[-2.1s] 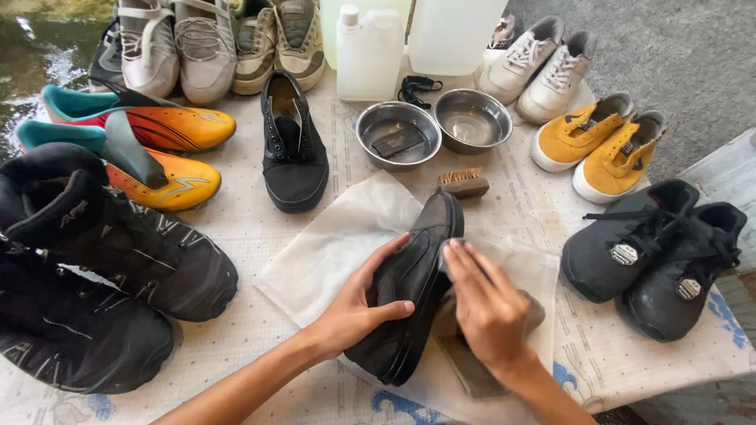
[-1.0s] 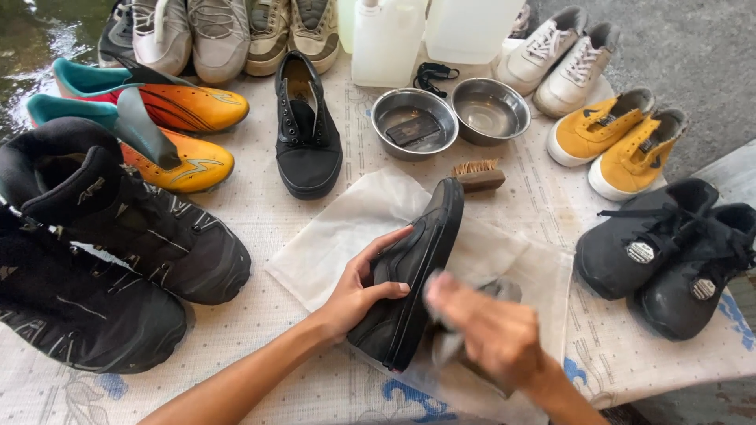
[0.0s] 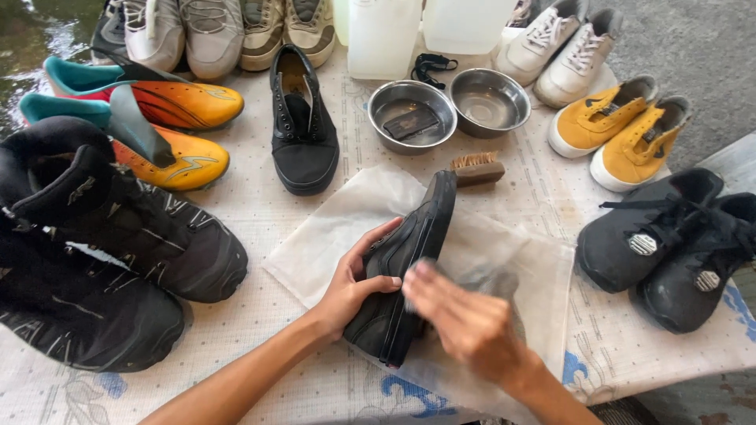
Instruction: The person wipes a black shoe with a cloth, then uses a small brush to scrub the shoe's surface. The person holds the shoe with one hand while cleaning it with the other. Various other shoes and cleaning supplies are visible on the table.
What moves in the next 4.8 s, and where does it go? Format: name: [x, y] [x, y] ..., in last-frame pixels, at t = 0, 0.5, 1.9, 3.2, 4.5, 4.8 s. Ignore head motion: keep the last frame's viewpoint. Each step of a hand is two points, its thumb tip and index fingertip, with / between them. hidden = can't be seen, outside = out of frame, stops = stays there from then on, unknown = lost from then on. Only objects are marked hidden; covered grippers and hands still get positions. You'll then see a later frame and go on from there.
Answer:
grey wiping cloth: [484, 301] [482, 315] [498, 305] [450, 262] [479, 302] [474, 313]
left hand: [399, 282]/[401, 221] [399, 266]/[399, 217] stops
right hand: [425, 302]/[406, 288] [441, 256]/[430, 239] [525, 254]/[517, 230] [410, 283]/[444, 219] [428, 322]/[410, 304] [446, 345]/[429, 325]

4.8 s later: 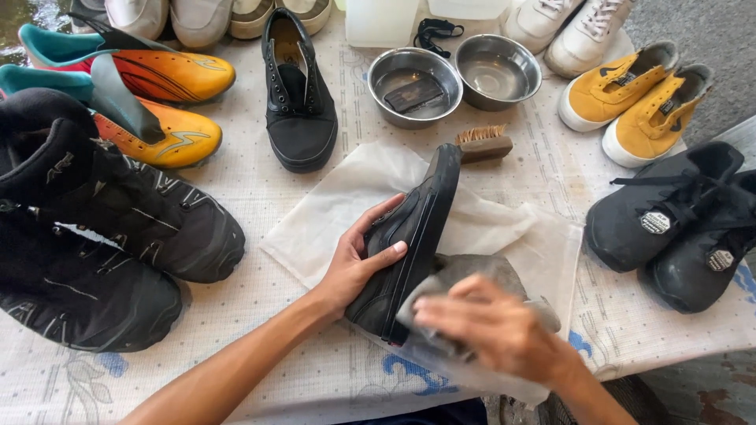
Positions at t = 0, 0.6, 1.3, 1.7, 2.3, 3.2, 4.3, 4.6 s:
black low-top sneaker: [406, 246] [404, 250] [406, 243] [407, 244] [399, 243] [440, 219] [419, 171] [403, 217]
grey wiping cloth: [478, 295] [470, 259] [472, 299] [474, 300] [473, 307] [463, 315] [600, 256] [628, 255]
left hand: [404, 246]/[402, 198] [403, 245]/[398, 194] [402, 244]/[403, 200] [402, 243]/[403, 200] [389, 231]/[391, 187] [405, 257]/[408, 194] [402, 198]/[404, 129] [394, 220]/[403, 164]
right hand: [449, 327]/[432, 307] [427, 270]/[411, 244] [420, 349]/[401, 329] [419, 348]/[398, 343] [441, 365]/[429, 358] [477, 238]/[458, 212] [693, 215]/[688, 211] [645, 190]/[638, 175]

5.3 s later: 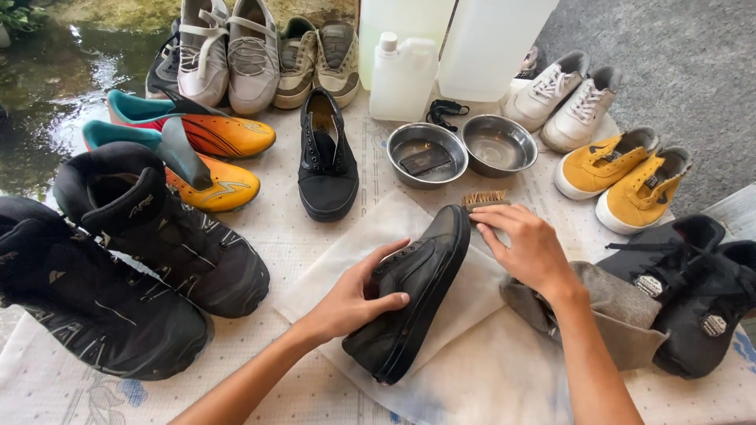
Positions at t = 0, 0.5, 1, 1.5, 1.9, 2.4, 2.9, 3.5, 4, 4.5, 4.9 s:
small dark brush: [424, 159] [424, 159] [421, 153] [420, 150] [428, 131] [430, 125] [431, 134] [432, 132] [434, 129] stops
left hand: [407, 297]/[409, 237] [409, 296]/[416, 246] [403, 296]/[414, 250] [402, 296]/[414, 251] [403, 296]/[414, 252] [405, 295]/[412, 247] [406, 296]/[412, 248] [404, 296]/[411, 246] [406, 295]/[405, 234] stops
right hand: [477, 224]/[470, 221] [437, 161]/[431, 152] [428, 169]/[416, 143] [421, 166]/[422, 141] [427, 147]/[427, 125] [431, 138]/[434, 109] [427, 144]/[434, 117] [429, 144]/[436, 116] [430, 144]/[441, 114] stops

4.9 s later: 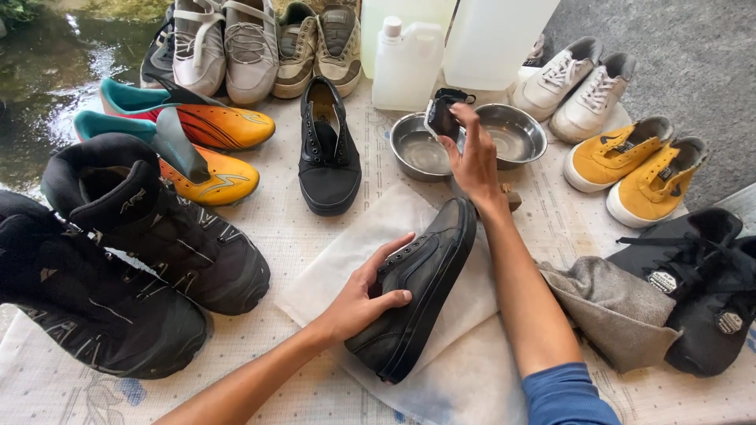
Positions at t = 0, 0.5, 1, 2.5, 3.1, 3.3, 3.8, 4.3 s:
small dark brush: [443, 117] [443, 117] [441, 117] [428, 140] [456, 99] [491, 98] [515, 126] [505, 129]
left hand: [414, 293]/[412, 230] [412, 297]/[418, 260] [410, 293]/[411, 233] [412, 296]/[416, 240] [412, 298]/[419, 245] stops
right hand: [438, 133]/[452, 106] [439, 133]/[463, 102] [435, 132]/[441, 101] [430, 142]/[422, 136] [453, 108]/[459, 87] [488, 100]/[493, 82] [510, 131]/[512, 115] [502, 138]/[507, 123]

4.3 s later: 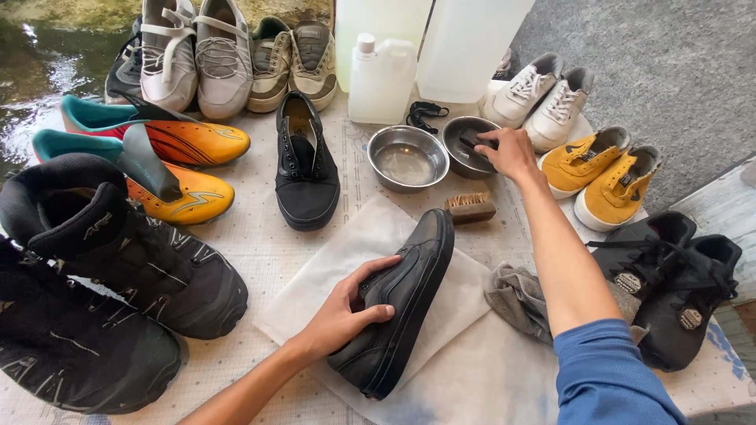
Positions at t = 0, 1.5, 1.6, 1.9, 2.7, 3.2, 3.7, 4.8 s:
black low-top sneaker: [397, 302] [444, 310] [443, 311] [437, 319] [437, 319] [437, 319] [437, 319] [394, 272]
small dark brush: [477, 141] [494, 125] [493, 126] [495, 125] [493, 125] [493, 125] [491, 126] [487, 127]
left hand: [394, 308]/[401, 260] [451, 349]/[459, 299] [452, 361]/[449, 327] [589, 408]/[577, 388] [566, 374]/[551, 380] [554, 381]/[556, 389] outside/[564, 348] [383, 283]/[398, 232]
right hand: [475, 149]/[479, 135] [488, 134]/[507, 114] [486, 135]/[506, 115] [487, 134]/[506, 115] [485, 134]/[504, 115] [486, 135]/[503, 116] [484, 139]/[502, 117] [481, 138]/[496, 119]

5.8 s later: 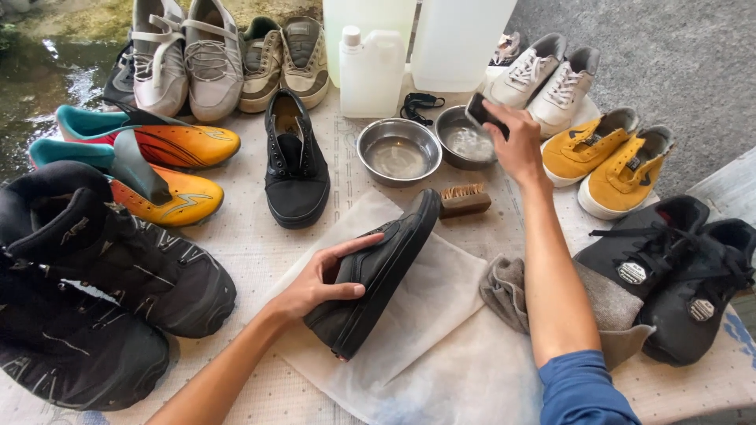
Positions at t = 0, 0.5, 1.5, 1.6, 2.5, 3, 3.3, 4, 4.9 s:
small dark brush: [484, 113] [494, 96] [485, 111] [493, 94] [495, 103] stops
right hand: [483, 122]/[480, 103] [498, 106]/[496, 84] [488, 120]/[488, 102] [497, 106]/[498, 85] [492, 111]/[513, 88] [487, 115]/[505, 92] [485, 115]/[505, 93] [485, 115]/[505, 95] [487, 117]/[510, 91]

